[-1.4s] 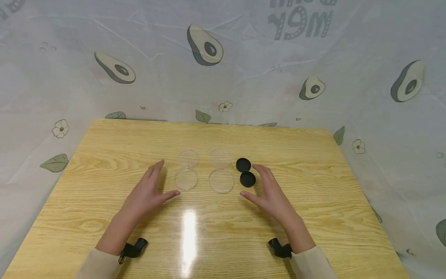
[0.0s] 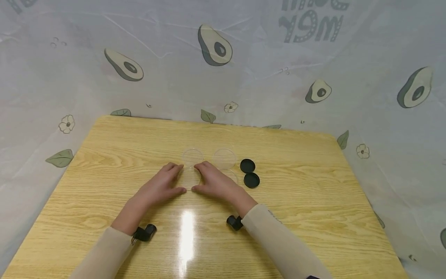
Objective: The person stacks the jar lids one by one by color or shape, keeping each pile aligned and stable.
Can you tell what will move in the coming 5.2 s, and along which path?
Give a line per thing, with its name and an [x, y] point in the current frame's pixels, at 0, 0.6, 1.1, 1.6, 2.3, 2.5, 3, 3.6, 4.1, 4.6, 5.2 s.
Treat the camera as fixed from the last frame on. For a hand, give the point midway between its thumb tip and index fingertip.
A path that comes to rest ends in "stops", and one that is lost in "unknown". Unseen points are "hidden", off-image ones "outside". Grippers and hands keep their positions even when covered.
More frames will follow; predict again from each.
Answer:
clear round lid: [190, 179] [189, 178] [187, 185] [185, 195] [185, 201] stops
left hand: [188, 178] [190, 179] [187, 186] [186, 196] [186, 202] [186, 202] [187, 202] [186, 201] [179, 190] [172, 175] [180, 164]
right hand: [197, 177] [195, 178] [194, 184] [193, 195] [193, 201] [193, 201] [193, 201] [193, 199] [202, 184] [210, 168] [209, 157]

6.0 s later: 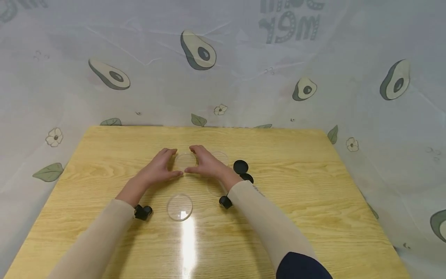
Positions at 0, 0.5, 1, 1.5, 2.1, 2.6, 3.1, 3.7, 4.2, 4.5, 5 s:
clear round lid: [185, 163] [184, 163] [184, 163] [184, 166] [183, 172] [181, 182] [180, 193] [179, 200] [178, 204] stops
left hand: [184, 161] [186, 163] [186, 164] [186, 166] [184, 173] [182, 183] [181, 194] [180, 202] [180, 206] stops
right hand: [192, 159] [191, 162] [191, 162] [191, 165] [190, 172] [188, 181] [187, 192] [186, 200] [186, 204] stops

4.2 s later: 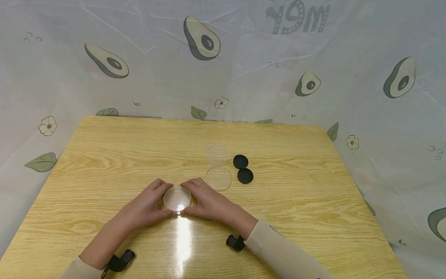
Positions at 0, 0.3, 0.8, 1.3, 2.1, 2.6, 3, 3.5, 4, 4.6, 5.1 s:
left hand: [179, 201] [180, 201] [180, 203] [178, 199] [177, 195] [176, 191] [176, 181] [198, 174] [215, 177] [217, 178] [219, 182]
right hand: [185, 199] [185, 199] [185, 200] [185, 198] [183, 193] [183, 191] [206, 181] [229, 176] [225, 176] [223, 177] [223, 182]

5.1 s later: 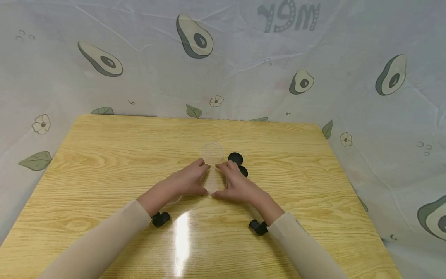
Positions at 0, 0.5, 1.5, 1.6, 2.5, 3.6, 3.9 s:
clear round lid: [213, 180] [213, 189] stops
left hand: [213, 180] [213, 189] [211, 192] [211, 192] [211, 188] [211, 150] [212, 152]
right hand: [218, 179] [217, 189] [216, 191] [216, 191] [218, 183] [222, 150] [220, 151]

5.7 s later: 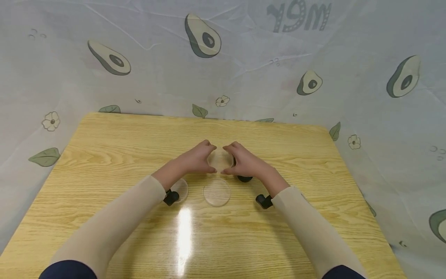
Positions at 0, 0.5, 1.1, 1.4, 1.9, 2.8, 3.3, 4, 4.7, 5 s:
clear round lid: [220, 160] [219, 176] [219, 188] stops
left hand: [220, 159] [220, 175] [220, 188] [220, 190] [219, 191] [218, 192] [218, 190] [222, 184] [242, 171] [243, 175]
right hand: [226, 160] [226, 176] [225, 188] [225, 189] [224, 191] [223, 192] [223, 190] [227, 185] [253, 171] [252, 174]

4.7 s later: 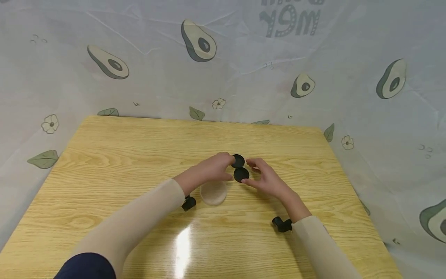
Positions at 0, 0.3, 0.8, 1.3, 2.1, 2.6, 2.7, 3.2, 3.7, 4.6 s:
black round lid: [241, 174] [241, 174] [242, 175] [241, 175] [250, 186] [255, 194] stops
left hand: [238, 171] [239, 175] [242, 175] [243, 176] [251, 188] [256, 195] [256, 195] [256, 195] [255, 195] [234, 151]
right hand: [249, 171] [248, 174] [246, 176] [245, 177] [254, 187] [259, 196] [259, 196] [260, 196] [260, 196] [258, 163]

